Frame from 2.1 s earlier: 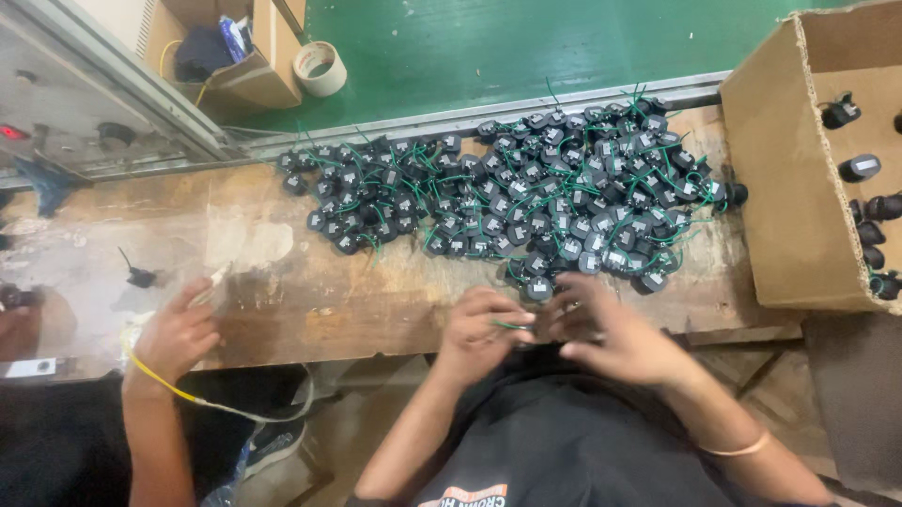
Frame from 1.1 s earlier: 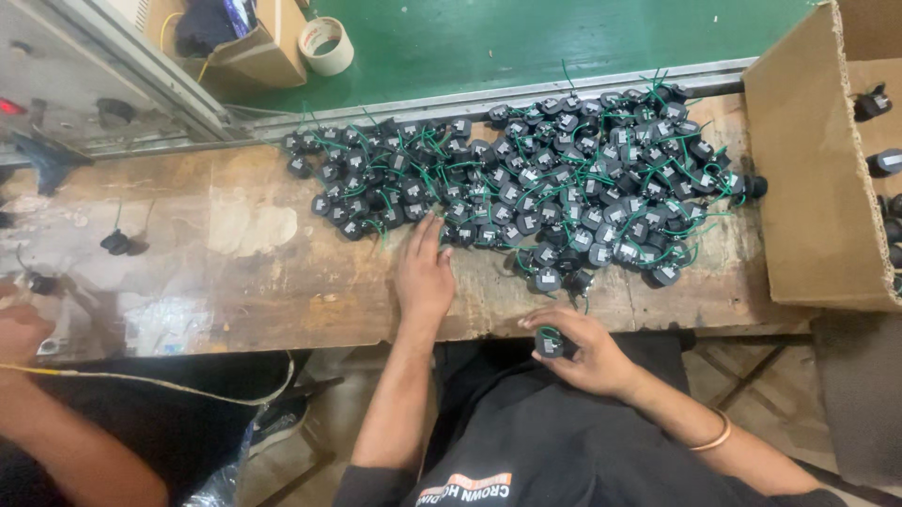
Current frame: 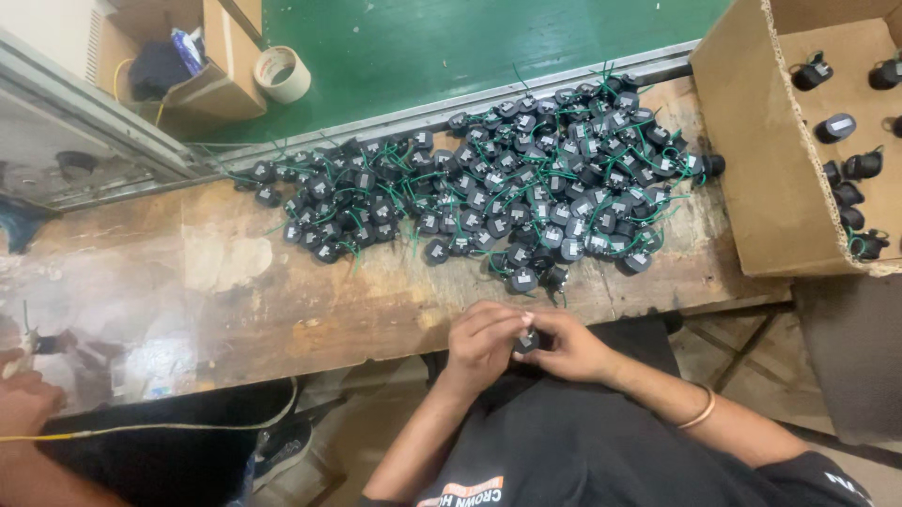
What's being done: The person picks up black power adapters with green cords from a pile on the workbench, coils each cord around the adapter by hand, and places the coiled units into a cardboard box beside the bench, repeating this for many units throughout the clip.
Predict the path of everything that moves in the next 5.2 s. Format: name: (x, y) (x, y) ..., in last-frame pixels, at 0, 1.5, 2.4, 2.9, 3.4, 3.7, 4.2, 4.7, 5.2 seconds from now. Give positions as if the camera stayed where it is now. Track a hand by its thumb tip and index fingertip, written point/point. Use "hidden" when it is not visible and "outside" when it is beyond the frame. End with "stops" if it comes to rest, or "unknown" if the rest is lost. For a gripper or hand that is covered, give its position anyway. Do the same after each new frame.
black adapter with green cord: (527, 339) (549, 340) (551, 338) hidden hidden hidden hidden hidden hidden
black adapter with green cord: (437, 252) (530, 343) (532, 339) (548, 331) (550, 335) (551, 331) (545, 338) (629, 339) hidden
black adapter with green cord: hidden hidden hidden (447, 269) (431, 282) (427, 287) (522, 332) (593, 328) hidden
left hand: (521, 326)/(522, 318) (531, 320)/(531, 312) (460, 266)/(447, 242) (460, 276)/(446, 249) (438, 277)/(426, 254) (429, 285)/(416, 262) (515, 326)/(518, 314) (455, 296)/(452, 299) (451, 255)/(455, 238)
right hand: (520, 356)/(513, 331) (523, 361)/(514, 325) (518, 363)/(516, 343) (517, 352)/(533, 334) (518, 355)/(527, 336) (519, 352)/(522, 329) (514, 355)/(515, 325) (595, 345)/(590, 313) (866, 182)/(900, 156)

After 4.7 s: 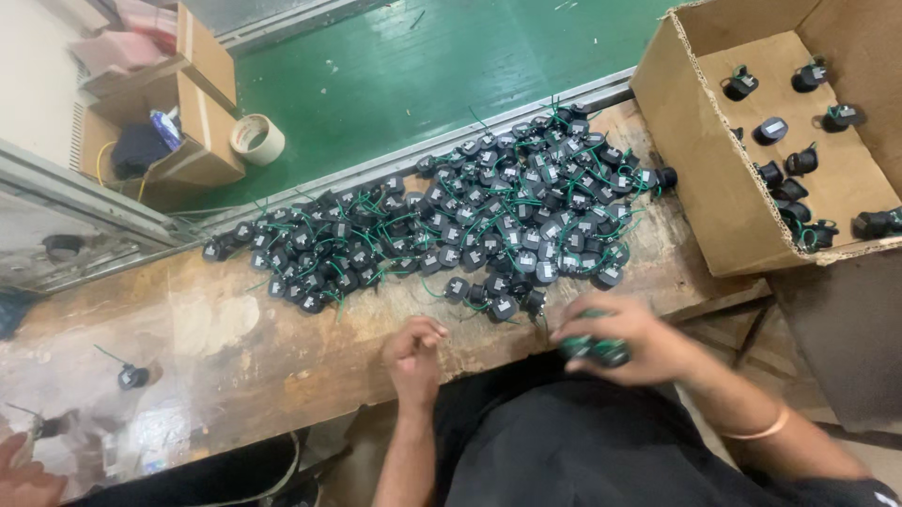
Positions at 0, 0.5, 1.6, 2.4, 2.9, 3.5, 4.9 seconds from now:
black adapter with green cord: (455, 290) (455, 290) (513, 365) hidden hidden hidden hidden
black adapter with green cord: (478, 294) (478, 294) (478, 294) (451, 304) (428, 315) (523, 359) hidden
black adapter with green cord: (502, 307) (502, 307) (502, 307) (502, 307) (502, 307) (502, 307) (529, 364)
left hand: (441, 331)/(439, 335) (434, 291)/(436, 274) (520, 355)/(494, 356) (464, 305)/(450, 290) (432, 316)/(429, 307) (514, 360)/(512, 350) (520, 361)/(503, 357)
right hand: (580, 363)/(570, 332) (803, 179)/(828, 153) (516, 382)/(506, 355) (737, 210)/(754, 197) (524, 378)/(504, 342) (527, 377)/(516, 355) (525, 385)/(518, 364)

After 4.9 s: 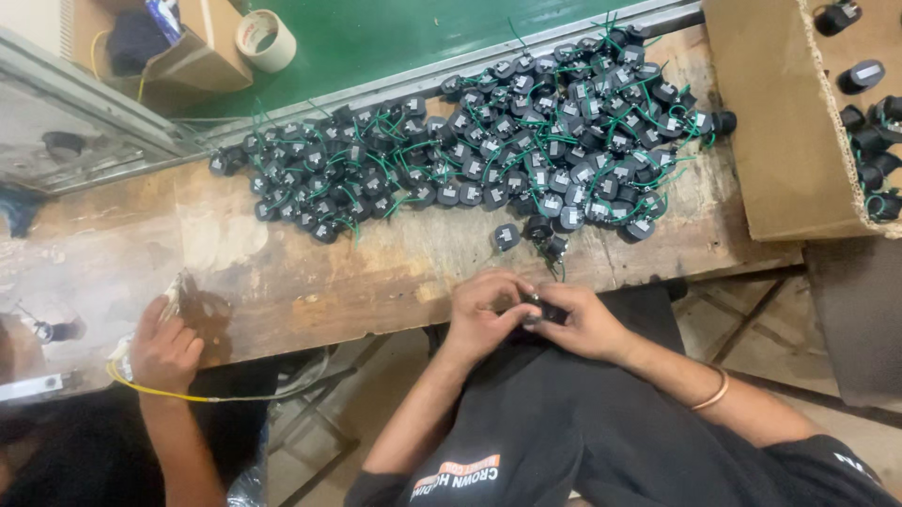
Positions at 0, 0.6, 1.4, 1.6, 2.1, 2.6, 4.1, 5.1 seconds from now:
black adapter with green cord: (543, 311) (543, 317) (553, 311) (563, 304) hidden hidden hidden hidden
black adapter with green cord: (506, 237) (501, 237) (526, 312) (537, 302) (543, 297) (571, 308) (579, 305) (592, 294)
black adapter with green cord: hidden hidden (448, 193) (448, 193) (448, 193) (451, 214) (550, 297) (566, 281)
black adapter with green cord: hidden hidden (471, 194) (471, 194) (471, 194) (471, 194) hidden (542, 305)
left hand: (533, 307)/(516, 301) (485, 252)/(497, 236) (532, 300)/(513, 290) (524, 306)/(525, 291) (511, 266)/(494, 248) (472, 237)/(445, 219) (504, 235)/(485, 220) (528, 288)/(525, 287)
right hand: (534, 330)/(529, 309) (534, 325)/(514, 305) (530, 330)/(523, 297) (534, 321)/(532, 286) (538, 316)/(533, 284) (537, 330)/(555, 313) (546, 319)/(534, 290) (562, 308)/(552, 275)

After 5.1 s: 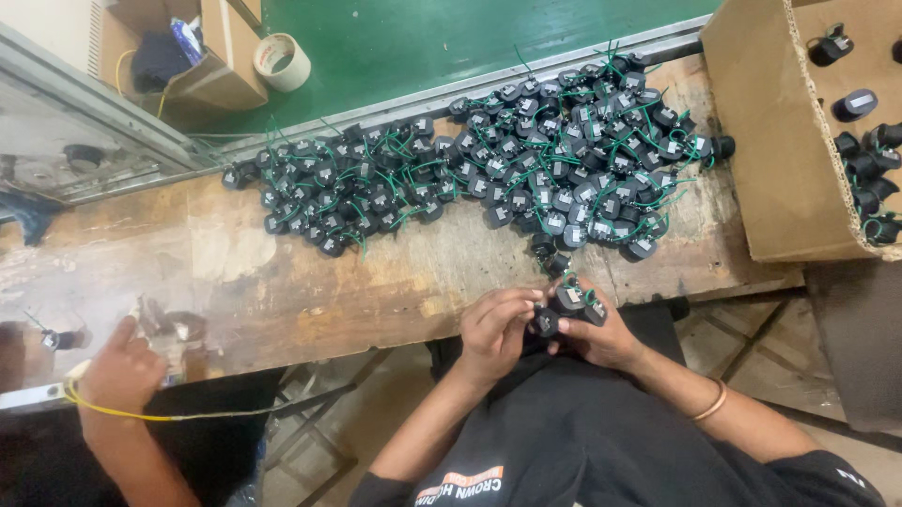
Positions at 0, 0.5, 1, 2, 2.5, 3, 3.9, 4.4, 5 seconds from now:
black adapter with green cord: (593, 311) (602, 316) outside hidden hidden hidden hidden hidden hidden
black adapter with green cord: (568, 299) (577, 306) (891, 142) hidden hidden hidden hidden hidden hidden
black adapter with green cord: (544, 323) (548, 321) (867, 172) hidden hidden hidden hidden hidden hidden
bunch of black adapters: (331, 190) (331, 190) (329, 192) (350, 183) (346, 191) (394, 204) (398, 229) stops
black adapter with green cord: hidden (229, 177) (229, 177) (229, 177) (229, 177) (229, 177) (229, 177) (229, 177) (368, 162)
left hand: (530, 305)/(527, 303) (529, 317)/(511, 307) (345, 222)/(309, 199) (371, 247)/(353, 234) (347, 186)/(310, 167) (448, 226)/(421, 209) (391, 231)/(380, 199) (285, 221)/(288, 209) (365, 170)/(364, 145)
right hand: (564, 326)/(555, 293) (559, 329)/(557, 301) (881, 145)/(895, 112) (538, 353)/(537, 348) (525, 349)/(523, 344) (487, 341)/(477, 335) (487, 336)/(479, 330) (491, 344)/(482, 337) (492, 347)/(483, 337)

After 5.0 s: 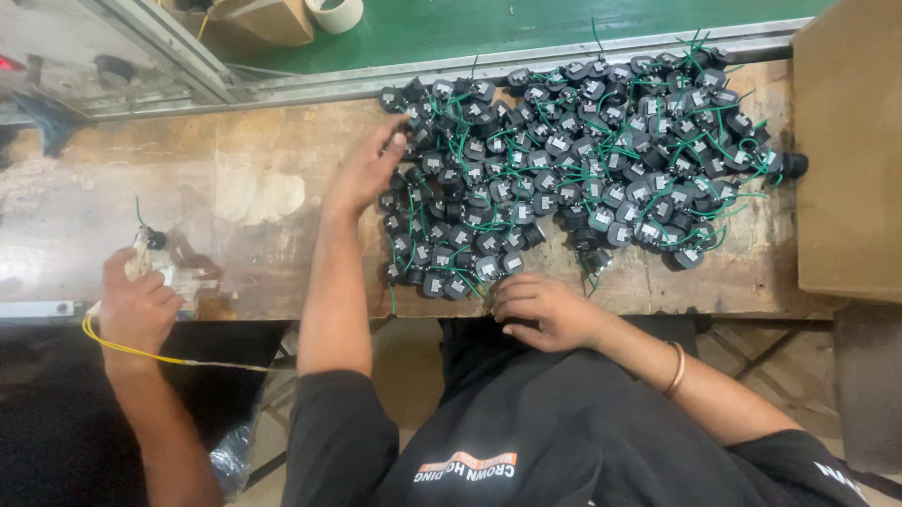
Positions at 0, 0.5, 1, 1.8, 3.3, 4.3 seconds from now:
black adapter with green cord: hidden hidden (366, 277) (544, 332) (562, 331) hidden
left hand: (407, 129)/(409, 102) (332, 274)/(336, 256) (355, 277)/(353, 267) (539, 316)/(513, 305) (543, 312)/(545, 300) (464, 178)/(464, 161)
right hand: (509, 331)/(502, 320) (508, 325)/(504, 319) (557, 341)/(547, 321) (532, 346)/(533, 317) (536, 343)/(536, 315) (541, 333)/(537, 307)

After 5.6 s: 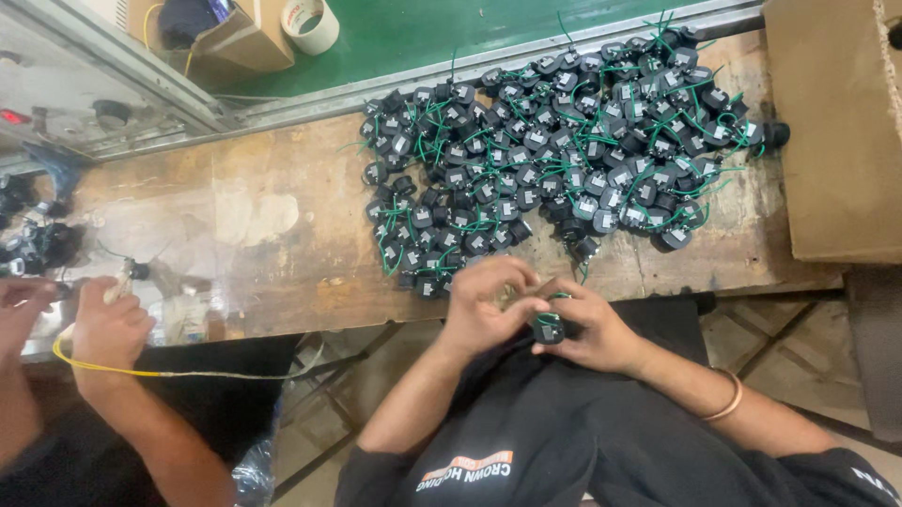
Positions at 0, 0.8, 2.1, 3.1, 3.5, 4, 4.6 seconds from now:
black adapter with green cord: (548, 328) (574, 318) (601, 306) (610, 302) (616, 284) (606, 295) (618, 297)
black adapter with green cord: (513, 299) (546, 304) (572, 295) (588, 289) (600, 268) (589, 275) (605, 275)
black adapter with green cord: hidden hidden (435, 205) (557, 309) (576, 292) (580, 292) (570, 282)
black adapter with green cord: hidden hidden hidden hidden (442, 210) (559, 312) (566, 311)
left hand: (543, 300)/(519, 291) (541, 284)/(545, 274) (437, 204)/(440, 190) (500, 255)/(483, 251) (453, 207)/(451, 193) (562, 289)/(564, 279) (512, 261)/(481, 260)
right hand: (537, 351)/(539, 322) (545, 333)/(535, 294) (558, 317)/(554, 284) (581, 312)/(573, 280) (606, 289)/(583, 259) (576, 307)/(573, 262) (591, 307)/(590, 263)

